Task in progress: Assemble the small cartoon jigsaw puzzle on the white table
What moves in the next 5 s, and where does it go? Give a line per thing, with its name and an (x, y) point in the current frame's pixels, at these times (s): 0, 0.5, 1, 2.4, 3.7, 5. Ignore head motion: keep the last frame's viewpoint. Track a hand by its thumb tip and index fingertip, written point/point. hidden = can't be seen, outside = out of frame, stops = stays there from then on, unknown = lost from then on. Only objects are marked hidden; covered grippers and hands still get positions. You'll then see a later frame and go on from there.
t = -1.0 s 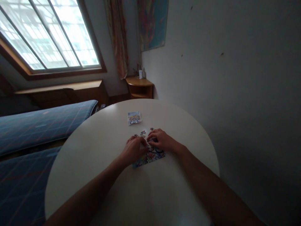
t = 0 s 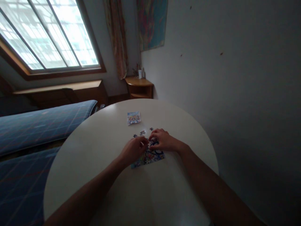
left hand: (147, 145)/(148, 145) (148, 143)/(148, 143) (148, 144)/(147, 143) (147, 146)/(149, 148) (141, 151)/(143, 151) (140, 137)/(139, 138)
right hand: (150, 149)/(149, 140) (147, 153)/(145, 144) (146, 153)/(146, 149) (147, 156)/(151, 152) (146, 151)/(146, 149) (148, 138)/(147, 135)

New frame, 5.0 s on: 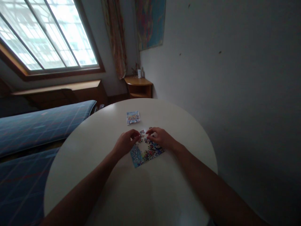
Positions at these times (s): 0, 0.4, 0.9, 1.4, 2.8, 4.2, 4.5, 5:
left hand: (140, 137)/(139, 137) (131, 134)/(132, 134) (136, 148)/(134, 145) (135, 149)/(134, 149) (138, 135)/(138, 134) (142, 134)/(140, 136) (140, 134)/(139, 136) (134, 136)/(134, 134)
right hand: (147, 137)/(146, 135) (140, 141)/(139, 136) (144, 134)/(145, 135) (151, 155)/(153, 139) (140, 144)/(139, 141) (146, 133)/(142, 131) (146, 134)/(145, 132) (150, 136)/(146, 135)

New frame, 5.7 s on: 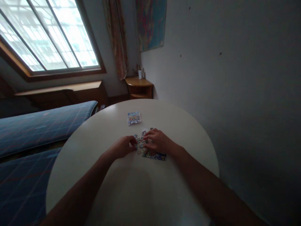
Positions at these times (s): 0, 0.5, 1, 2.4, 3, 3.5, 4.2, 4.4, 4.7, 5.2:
small cartoon jigsaw puzzle pieces: (149, 151) (150, 151) (150, 151) (152, 150) (152, 150) (152, 150) (154, 152) (155, 153) (155, 154) (154, 156)
left hand: (135, 149)/(136, 146) (132, 141)/(131, 140) (134, 148)/(133, 145) (137, 145)/(136, 143) (143, 140)/(142, 138) (140, 140)/(141, 140) (150, 161)/(149, 152) (150, 161)/(150, 153) (150, 157)/(148, 154) (145, 141)/(146, 138)
right hand: (145, 146)/(143, 140) (148, 141)/(147, 140) (149, 142)/(147, 141) (152, 137)/(151, 138) (147, 138)/(147, 136) (149, 136)/(147, 134) (157, 149)/(161, 141) (157, 150)/(162, 143) (153, 148)/(158, 144) (150, 155)/(150, 150)

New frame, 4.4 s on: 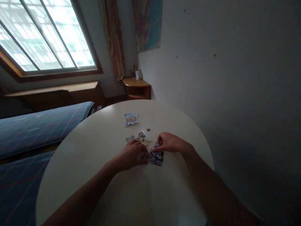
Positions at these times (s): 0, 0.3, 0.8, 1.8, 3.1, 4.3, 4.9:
small cartoon jigsaw puzzle pieces: (152, 154) (152, 155) (151, 157) (150, 154) (152, 154) (144, 142) (143, 142)
left hand: (147, 163)/(147, 154) (147, 158)/(145, 155) (142, 143)/(143, 140) (143, 141)/(139, 136) (153, 164)/(151, 149) (143, 136)/(139, 137) (143, 137)/(140, 139)
right hand: (154, 151)/(159, 144) (150, 149)/(155, 145) (147, 156)/(147, 151) (142, 141)/(142, 140) (154, 150)/(157, 148) (145, 133)/(140, 131) (144, 135)/(142, 132)

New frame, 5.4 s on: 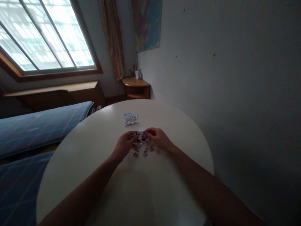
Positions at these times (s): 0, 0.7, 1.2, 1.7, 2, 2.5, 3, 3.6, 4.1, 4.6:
left hand: (142, 135)/(139, 134) (142, 135)/(141, 133) (143, 135)/(143, 140) (141, 138)/(140, 138) (138, 140)/(137, 137) (143, 146)/(144, 145) (142, 141)/(143, 139) (138, 140)/(140, 141) (146, 155)/(146, 149) (135, 143)/(138, 142)
right hand: (144, 134)/(142, 133) (140, 137)/(140, 136) (141, 135)/(142, 135) (145, 134)/(143, 133) (143, 148)/(147, 143) (144, 146)/(144, 144) (144, 139)/(144, 137) (146, 144)/(143, 141) (152, 146)/(151, 142) (153, 148)/(150, 144)

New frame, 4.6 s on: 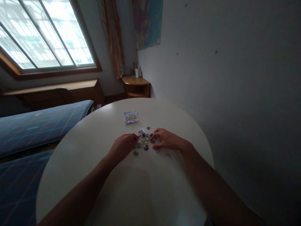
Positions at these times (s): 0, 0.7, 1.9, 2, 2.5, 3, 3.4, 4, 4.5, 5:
small cartoon jigsaw puzzle pieces: (143, 141) (146, 140) (144, 140) (145, 140) (144, 140) (128, 144) (108, 139) (117, 135) (115, 134) (106, 138)
left hand: (135, 141)/(138, 141) (143, 144)/(142, 131) (145, 141)/(146, 139) (144, 140)/(145, 139) (138, 138)/(140, 132) (124, 125)/(129, 124) (107, 124)/(112, 124) (123, 134)/(119, 128) (120, 132)/(116, 125) (129, 135)/(131, 128)
right hand: (153, 147)/(150, 142) (161, 167)/(159, 140) (146, 140)/(148, 142) (146, 139)/(149, 142) (143, 148)/(147, 128) (121, 157)/(126, 134) (105, 147)/(103, 135) (126, 124)/(129, 120) (133, 122)/(132, 119) (129, 128)/(132, 121)

